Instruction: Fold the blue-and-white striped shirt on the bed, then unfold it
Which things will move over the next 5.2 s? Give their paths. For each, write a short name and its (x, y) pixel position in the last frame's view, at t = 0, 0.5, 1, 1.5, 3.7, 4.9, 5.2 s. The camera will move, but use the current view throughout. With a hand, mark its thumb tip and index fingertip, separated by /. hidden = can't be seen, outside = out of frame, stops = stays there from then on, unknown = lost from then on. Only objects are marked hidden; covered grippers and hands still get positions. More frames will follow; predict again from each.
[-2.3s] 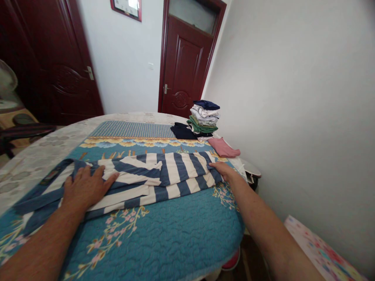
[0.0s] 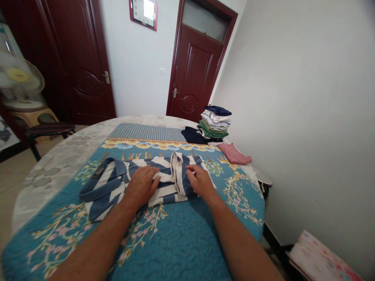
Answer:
left hand: (160, 176)/(160, 170) (183, 182)/(184, 173) (179, 180)/(175, 163) (181, 185)/(175, 163) (182, 177)/(180, 168) (183, 177)/(181, 169) (185, 180)/(185, 173)

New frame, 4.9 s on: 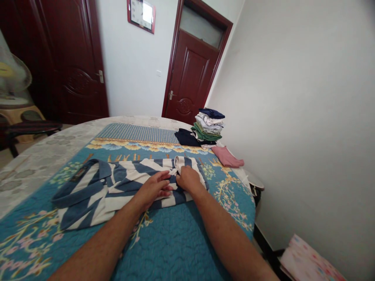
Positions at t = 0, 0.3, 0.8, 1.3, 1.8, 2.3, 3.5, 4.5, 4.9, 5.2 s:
blue-and-white striped shirt: (134, 186) (134, 187) (139, 184) (136, 183) (135, 186) (132, 188) (134, 187) (142, 181) (144, 181) (144, 184)
left hand: (171, 181)/(171, 172) (174, 184)/(175, 177) (191, 185)/(194, 176) (190, 193)/(187, 178) (189, 189)/(185, 179) (183, 186)/(182, 184) (183, 186)/(184, 180) (177, 157)/(174, 160) (180, 159)/(180, 157) (203, 194)/(206, 182)
right hand: (179, 174)/(181, 172) (195, 178)/(194, 182) (201, 174)/(194, 171) (190, 174)/(192, 165) (184, 166)/(182, 162) (180, 166)/(180, 167) (177, 167)/(174, 170) (182, 168)/(180, 166) (195, 170)/(193, 166) (204, 160)/(200, 159)

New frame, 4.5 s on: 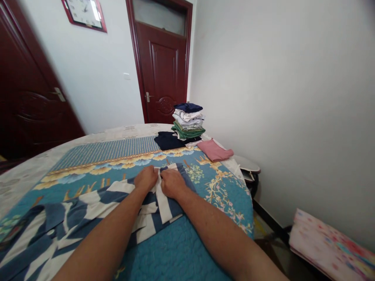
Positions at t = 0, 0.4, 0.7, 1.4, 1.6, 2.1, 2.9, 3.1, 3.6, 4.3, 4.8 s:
blue-and-white striped shirt: (112, 215) (113, 216) (113, 219) (116, 216) (117, 217) (115, 217) (112, 219) (111, 220) (102, 225) stops
left hand: (156, 169)/(154, 173) (158, 172)/(158, 168) (189, 208)/(192, 192) (192, 208)/(193, 209) (193, 210)/(194, 210) (172, 181)/(168, 169) (169, 179)/(166, 170) (170, 182)/(168, 174) (172, 209)/(167, 191) (172, 213)/(173, 204) (168, 204)/(169, 201)
right hand: (163, 181)/(162, 178) (178, 180)/(177, 174) (189, 163)/(185, 162) (182, 160)/(180, 161) (182, 159)/(180, 159) (176, 173)/(175, 166) (179, 175)/(180, 167) (187, 170)/(187, 165) (175, 198)/(179, 181) (198, 209)/(201, 203) (196, 200)/(200, 196)

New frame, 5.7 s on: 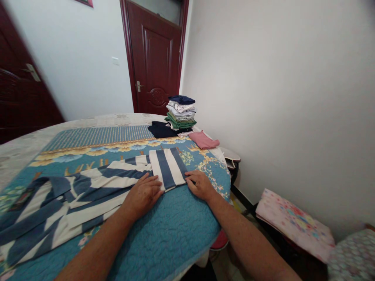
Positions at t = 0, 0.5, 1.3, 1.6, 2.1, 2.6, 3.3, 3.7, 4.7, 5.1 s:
blue-and-white striped shirt: (108, 190) (109, 190) (107, 196) (102, 196) (98, 197) (92, 200) (92, 199) (92, 198) (90, 199) (87, 200)
left hand: (162, 192)/(163, 194) (99, 176)/(98, 179) (34, 180)/(50, 182) (40, 179)/(56, 182) (59, 178)/(71, 183) (119, 182)/(116, 180) (111, 184)/(115, 174) (110, 192)/(113, 174) (115, 198)/(112, 178) (123, 188)/(129, 176)
right hand: (188, 180)/(185, 182) (188, 161)/(187, 163) (172, 156)/(175, 156) (151, 155)/(155, 155) (121, 180)/(122, 172) (133, 164)/(132, 166) (145, 175)/(141, 170) (147, 177)/(140, 170) (128, 197)/(127, 179) (127, 200)/(125, 181)

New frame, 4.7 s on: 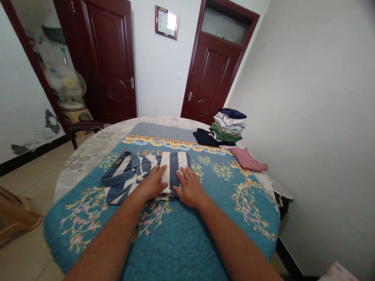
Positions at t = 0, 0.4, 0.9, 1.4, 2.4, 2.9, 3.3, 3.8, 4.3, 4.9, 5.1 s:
blue-and-white striped shirt: (150, 176) (149, 177) (150, 178) (150, 178) (150, 178) (150, 177) (178, 176) (186, 176) (173, 173) stops
left hand: (165, 183)/(165, 166) (173, 178)/(177, 169) (175, 185)/(173, 170) (178, 188)/(173, 171) (178, 188)/(172, 171) (177, 185)/(172, 169) (185, 188)/(187, 174) (151, 166)/(149, 161) (151, 166)/(150, 165) (168, 174)/(162, 165) (165, 174)/(161, 166)
right hand: (174, 187)/(176, 171) (173, 189)/(175, 172) (176, 192)/(177, 175) (174, 169)/(177, 161) (182, 177)/(187, 166) (185, 172)/(184, 171) unknown

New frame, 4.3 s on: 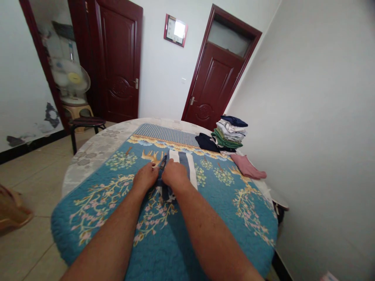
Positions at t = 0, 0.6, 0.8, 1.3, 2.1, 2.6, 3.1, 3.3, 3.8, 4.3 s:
left hand: (158, 166)/(156, 166) (175, 176)/(168, 167) (171, 175)/(167, 167) (166, 169)/(167, 168) (172, 173)/(171, 168) (167, 173)/(164, 171) (175, 183)/(172, 169) (175, 184)/(171, 170) (174, 181)/(172, 169) (171, 181)/(171, 169)
right hand: (166, 171)/(168, 164) (186, 171)/(182, 163) (184, 173)/(183, 166) (180, 178)/(183, 168) (182, 176)/(183, 168) (179, 180)/(182, 168) (180, 175)/(183, 166) (174, 164)/(182, 159) (177, 153)/(182, 153) (176, 174)/(182, 164)

